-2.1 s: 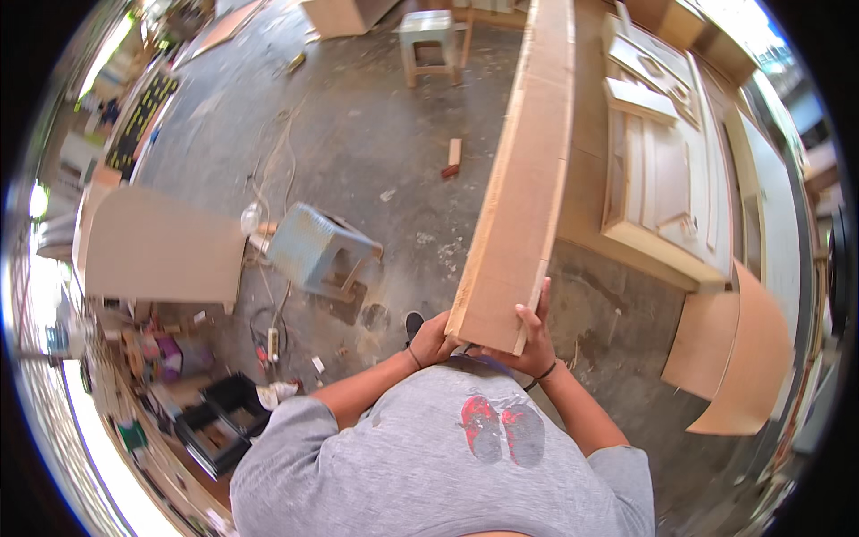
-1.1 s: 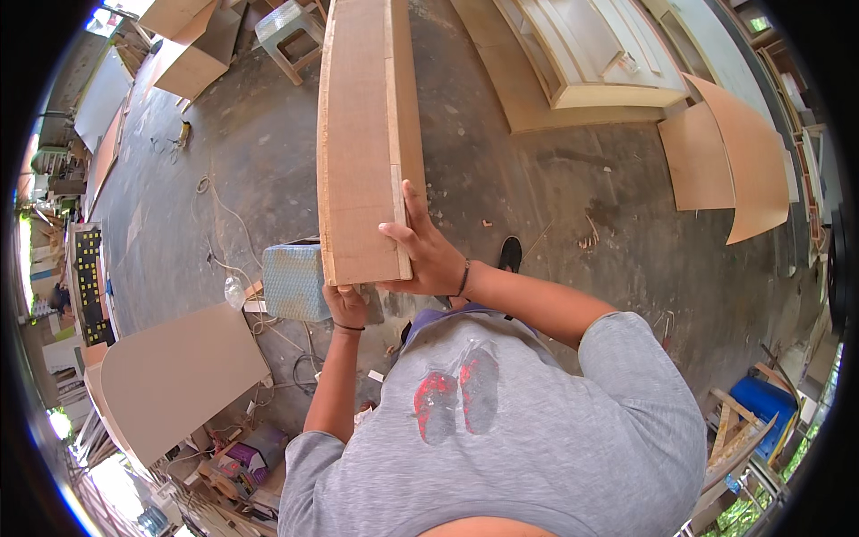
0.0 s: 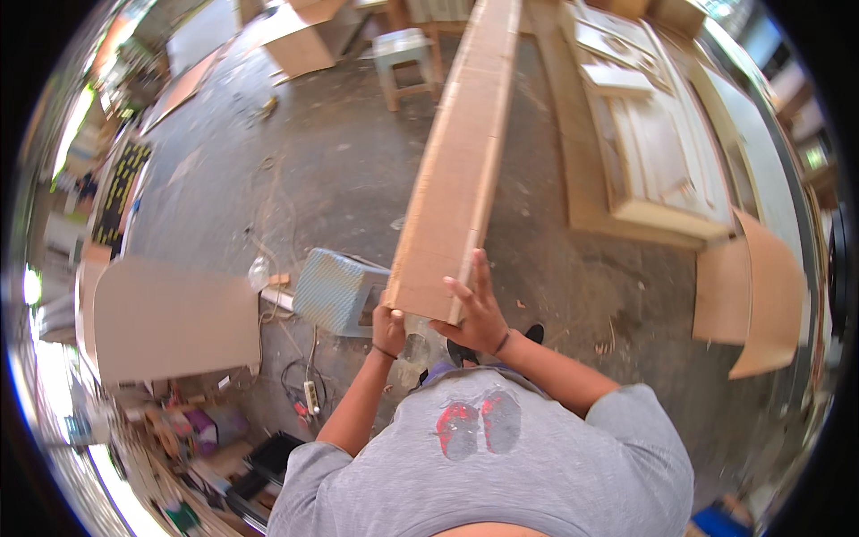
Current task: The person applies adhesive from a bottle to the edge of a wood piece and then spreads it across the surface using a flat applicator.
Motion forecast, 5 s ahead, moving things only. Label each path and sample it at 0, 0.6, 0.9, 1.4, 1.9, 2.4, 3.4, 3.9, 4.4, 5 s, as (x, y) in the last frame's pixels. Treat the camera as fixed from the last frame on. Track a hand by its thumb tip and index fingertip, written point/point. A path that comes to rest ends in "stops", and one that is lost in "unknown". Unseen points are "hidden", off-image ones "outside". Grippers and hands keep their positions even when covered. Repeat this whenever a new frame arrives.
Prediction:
long plywood box panel: (459, 158) (475, 147) (474, 143) (471, 147) (465, 161) (469, 172) stops
left hand: (396, 310)/(402, 289) (412, 306)/(402, 283) (405, 308)/(400, 277) (413, 304)/(401, 278) (397, 311)/(371, 281) (411, 379)/(387, 371) (521, 425)/(517, 419) (530, 467)/(529, 467) (406, 535)/(411, 534) outside
right hand: (432, 324)/(446, 278) (446, 322)/(450, 281) (447, 324)/(450, 281) (452, 330)/(451, 287) (484, 336)/(494, 287) (548, 337)/(551, 292) (546, 355)/(537, 349) (520, 438)/(509, 433) (478, 428)/(468, 423) (459, 460)/(452, 454)

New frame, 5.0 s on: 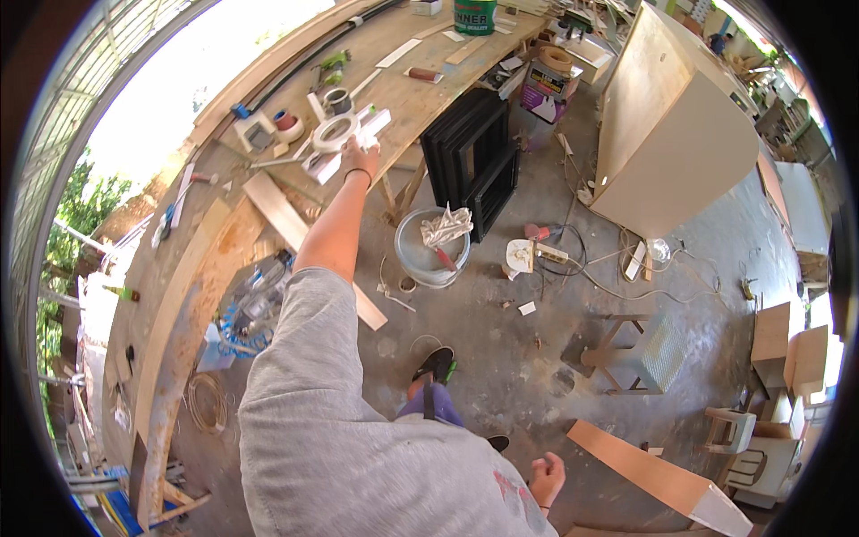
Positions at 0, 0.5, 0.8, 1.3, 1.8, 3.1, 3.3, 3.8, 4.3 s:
small white glue bottle with yellow label: (366, 136) (417, 176) (490, 297) (485, 288) (514, 281) outside outside outside outside
left hand: (377, 143)/(350, 132) (424, 190)/(424, 190) (488, 321)/(495, 307) (486, 289)/(482, 293) (371, 165)/(367, 166) (617, 501)/(646, 489) outside/(663, 532) outside/(707, 523) (707, 523)/(730, 496)
right hand: (539, 461)/(545, 454) (506, 403)/(519, 393) (465, 330)/(491, 307) (453, 306)/(467, 292) (488, 286)/(495, 288) outside outside outside outside

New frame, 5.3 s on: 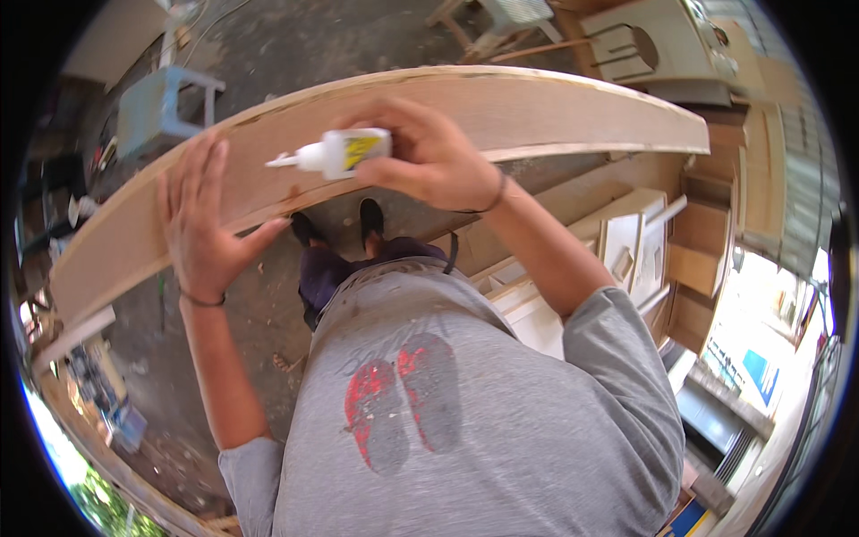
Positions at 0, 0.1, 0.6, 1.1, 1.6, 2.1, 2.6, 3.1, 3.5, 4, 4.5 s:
right hand: (361, 171)/(342, 131) (356, 174)/(337, 131) (354, 177)/(326, 147) (350, 170)/(328, 150) (343, 171)/(322, 150) (342, 174)/(322, 152) (345, 173)/(325, 151) (347, 170)/(326, 148) (352, 170)/(327, 148) (351, 173)/(325, 150) (362, 169)/(336, 146)

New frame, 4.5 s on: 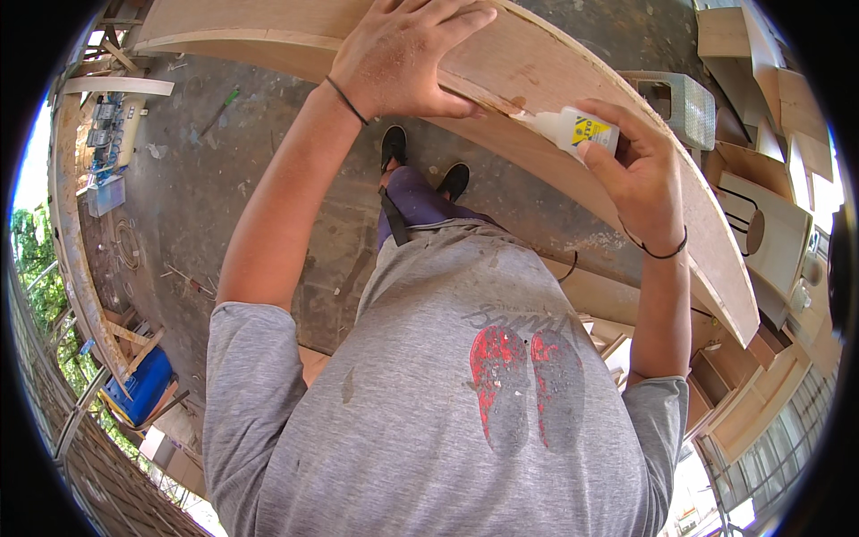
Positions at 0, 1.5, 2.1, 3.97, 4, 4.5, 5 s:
small white glue bottle with yellow label: (578, 132) (567, 125) stops
right hand: (585, 145)/(576, 110) (574, 138)/(567, 102) stops

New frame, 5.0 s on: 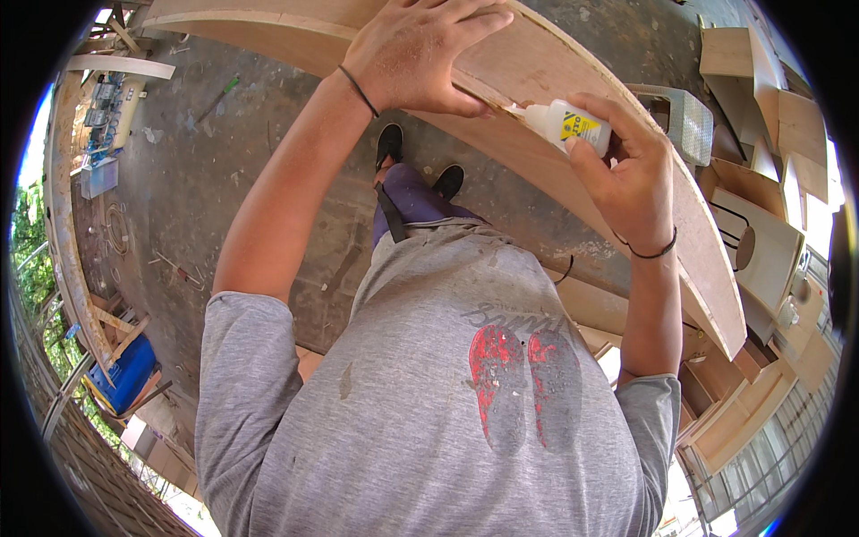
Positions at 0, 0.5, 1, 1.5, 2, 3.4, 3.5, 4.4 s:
small white glue bottle with yellow label: (570, 128) (574, 131) (660, 145) (646, 147) (660, 154) stops
left hand: (482, 101)/(505, 7) (481, 101)/(504, 8) (462, 101)/(497, 13) (459, 96)/(495, 10) (472, 96)/(505, 18) (479, 122)/(505, 31) stops
right hand: (578, 141)/(572, 104) (583, 143)/(575, 106) (638, 152)/(654, 123) (620, 141)/(646, 135) (629, 169)/(701, 186) (507, 129)/(548, 70) (502, 134)/(543, 74) (495, 140)/(540, 78)

